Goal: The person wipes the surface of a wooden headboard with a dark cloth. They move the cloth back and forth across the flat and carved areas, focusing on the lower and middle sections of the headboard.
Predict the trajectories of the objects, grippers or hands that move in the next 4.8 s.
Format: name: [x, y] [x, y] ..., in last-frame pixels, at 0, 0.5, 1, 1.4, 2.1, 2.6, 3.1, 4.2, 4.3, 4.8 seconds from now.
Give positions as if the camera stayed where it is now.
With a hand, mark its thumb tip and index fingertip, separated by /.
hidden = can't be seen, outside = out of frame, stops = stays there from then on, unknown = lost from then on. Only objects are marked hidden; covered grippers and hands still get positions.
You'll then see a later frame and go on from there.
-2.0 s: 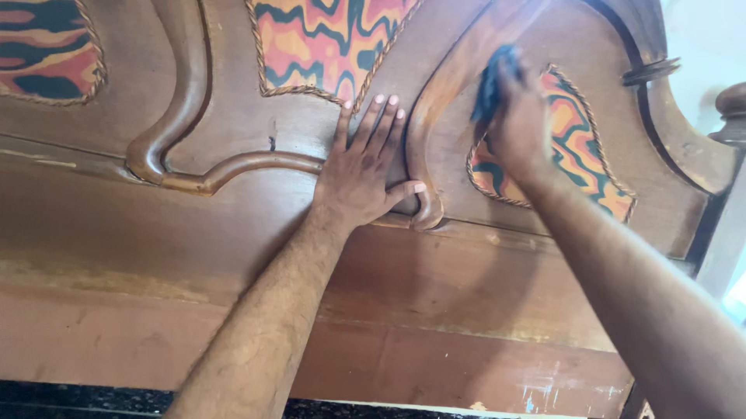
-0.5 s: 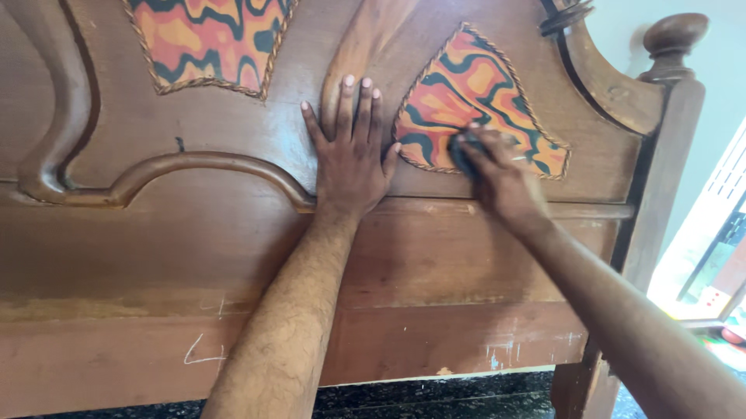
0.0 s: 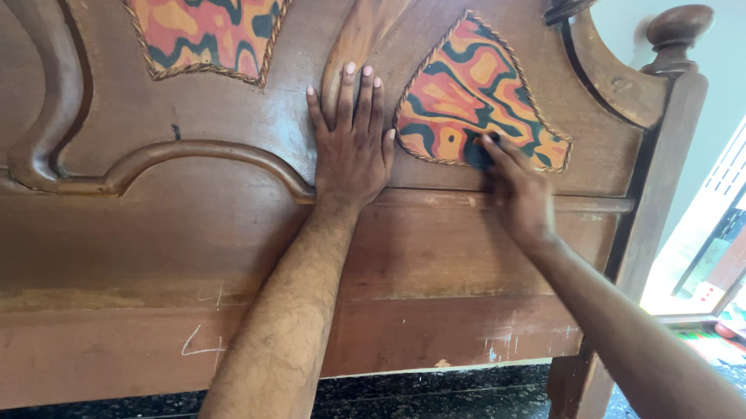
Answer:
dark grey cloth: [480, 154] [428, 184] [548, 187] [559, 184] [614, 158] [555, 73] [430, 33] [482, 204] [504, 201] [616, 199]
right hand: [499, 174]/[491, 137] [453, 209]/[430, 180] [577, 199]/[551, 182] [573, 195]/[565, 174] [618, 170]/[634, 147] [565, 78]/[586, 59] [453, 45]/[446, 26] [509, 222]/[479, 208] [537, 219]/[500, 207] [635, 205]/[619, 190]

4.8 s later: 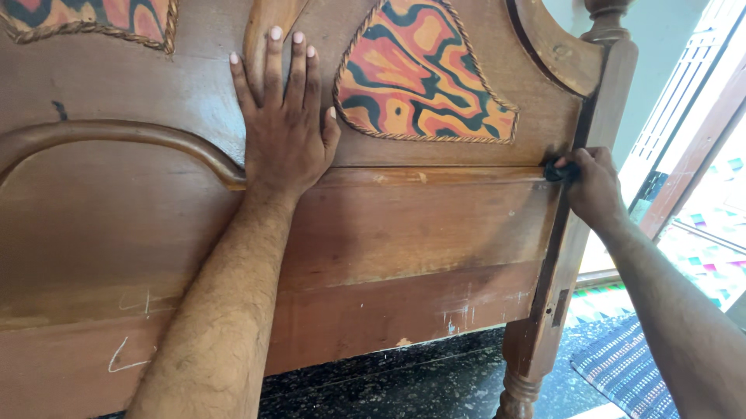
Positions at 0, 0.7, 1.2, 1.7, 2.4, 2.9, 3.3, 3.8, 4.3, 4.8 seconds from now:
dark grey cloth: [559, 171] [371, 152] [470, 157] [532, 177] [481, 232] [398, 247] [379, 248] [385, 254] [346, 232] [319, 231]
left hand: [333, 111]/[307, 49] [331, 113]/[304, 49] [330, 110]/[306, 48] [346, 121]/[325, 65] [344, 273]/[348, 188] [276, 304]/[231, 194] [271, 306]/[227, 193] [270, 308]/[221, 197] [265, 309]/[224, 201] [262, 310]/[218, 205]
right hand: [576, 177]/[562, 162] [388, 182]/[375, 150] [489, 177]/[471, 158] [543, 188]/[537, 177] [475, 253]/[471, 242] [393, 271]/[388, 259] [370, 277]/[370, 264] [377, 284]/[376, 265] [356, 263]/[345, 233] [327, 265]/[319, 221]

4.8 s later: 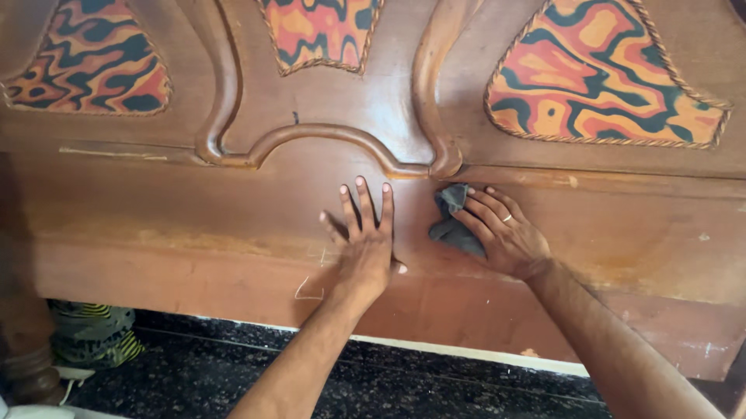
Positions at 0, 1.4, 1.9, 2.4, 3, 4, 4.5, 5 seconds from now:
dark grey cloth: [456, 218] [356, 216] [340, 182] [323, 177] [317, 230] [379, 245] [280, 226] [382, 208]
left hand: [404, 269]/[384, 188] [377, 248]/[369, 211] [369, 204]/[335, 175] [348, 191]/[309, 158] [330, 253]/[302, 215] [399, 268]/[371, 223] [302, 229]/[254, 210] [403, 240]/[379, 194]
right hand: [459, 247]/[455, 209] [445, 250]/[439, 213] stops

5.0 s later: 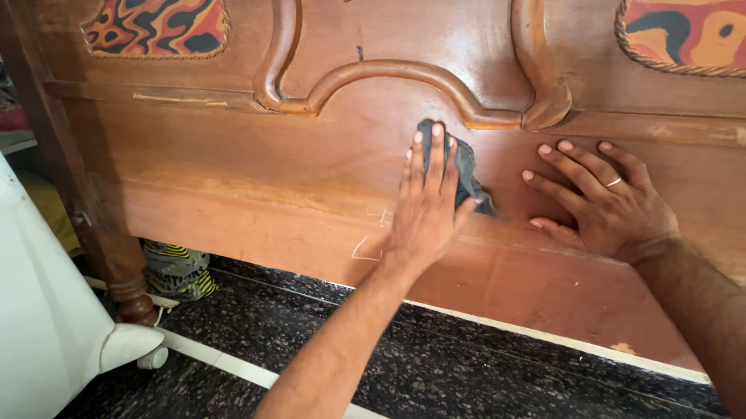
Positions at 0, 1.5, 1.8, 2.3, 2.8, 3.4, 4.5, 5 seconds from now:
dark grey cloth: [452, 164] [440, 119] [470, 157] [446, 194] [371, 192] [277, 86] [476, 96] [481, 97]
left hand: [476, 204]/[450, 146] [448, 140]/[441, 100] [473, 185]/[475, 147] [424, 225]/[448, 196] [370, 217]/[359, 189] [278, 122]/[261, 79] [461, 138]/[491, 106] [474, 149]/[497, 98]

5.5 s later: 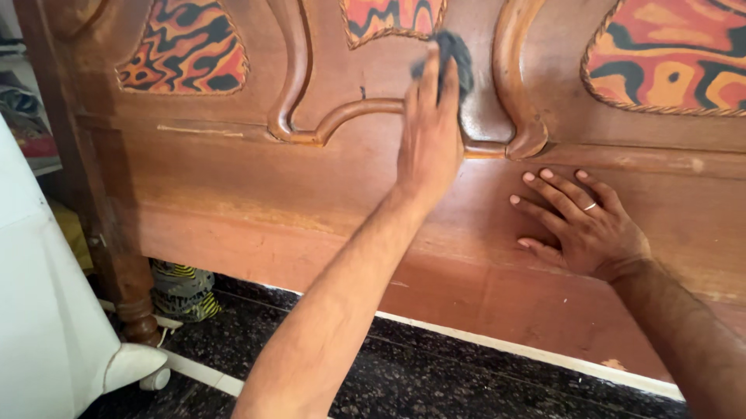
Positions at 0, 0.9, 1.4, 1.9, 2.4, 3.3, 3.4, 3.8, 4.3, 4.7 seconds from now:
dark grey cloth: [446, 65] [450, 68] [474, 109] [465, 161] [455, 259] [483, 317] [497, 317] [575, 254] [546, 242] [695, 256]
left hand: [449, 116]/[452, 66] [453, 111]/[455, 67] [457, 142]/[484, 119] [442, 198]/[465, 175] [434, 279]/[451, 268] [468, 313]/[471, 289] [486, 311]/[486, 290] [489, 190]/[475, 133] [511, 192]/[498, 140] [512, 189]/[499, 138]
right hand: [522, 238]/[520, 197] [523, 239]/[519, 196] [524, 243]/[521, 199] [522, 244]/[521, 202] [528, 249]/[523, 204] [504, 347]/[509, 296] [508, 346]/[514, 298] [577, 283]/[588, 253] [564, 270]/[550, 245] [703, 291]/[709, 263]

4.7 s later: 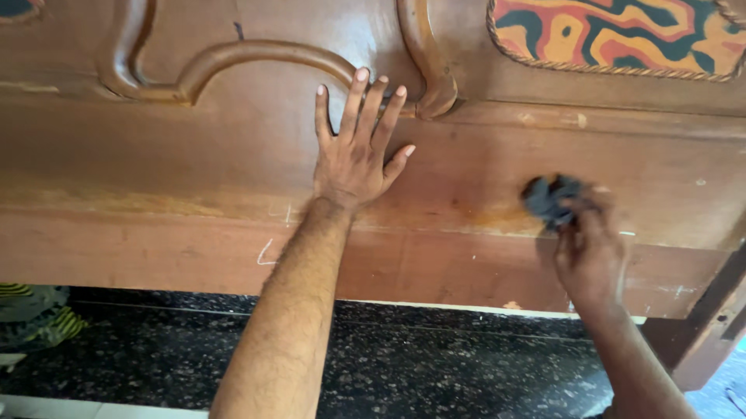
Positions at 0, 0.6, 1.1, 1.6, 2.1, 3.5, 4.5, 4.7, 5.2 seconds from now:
dark grey cloth: [552, 199] [420, 206] [648, 207] [519, 186] [463, 218] [555, 184] [692, 177] outside [706, 167]
right hand: [557, 227]/[562, 204] [448, 238]/[418, 213] [648, 228]/[660, 206] [507, 207]/[523, 184] [491, 240]/[473, 225] [558, 209]/[556, 185] [728, 202]/[686, 176] outside [671, 182]/[718, 151]

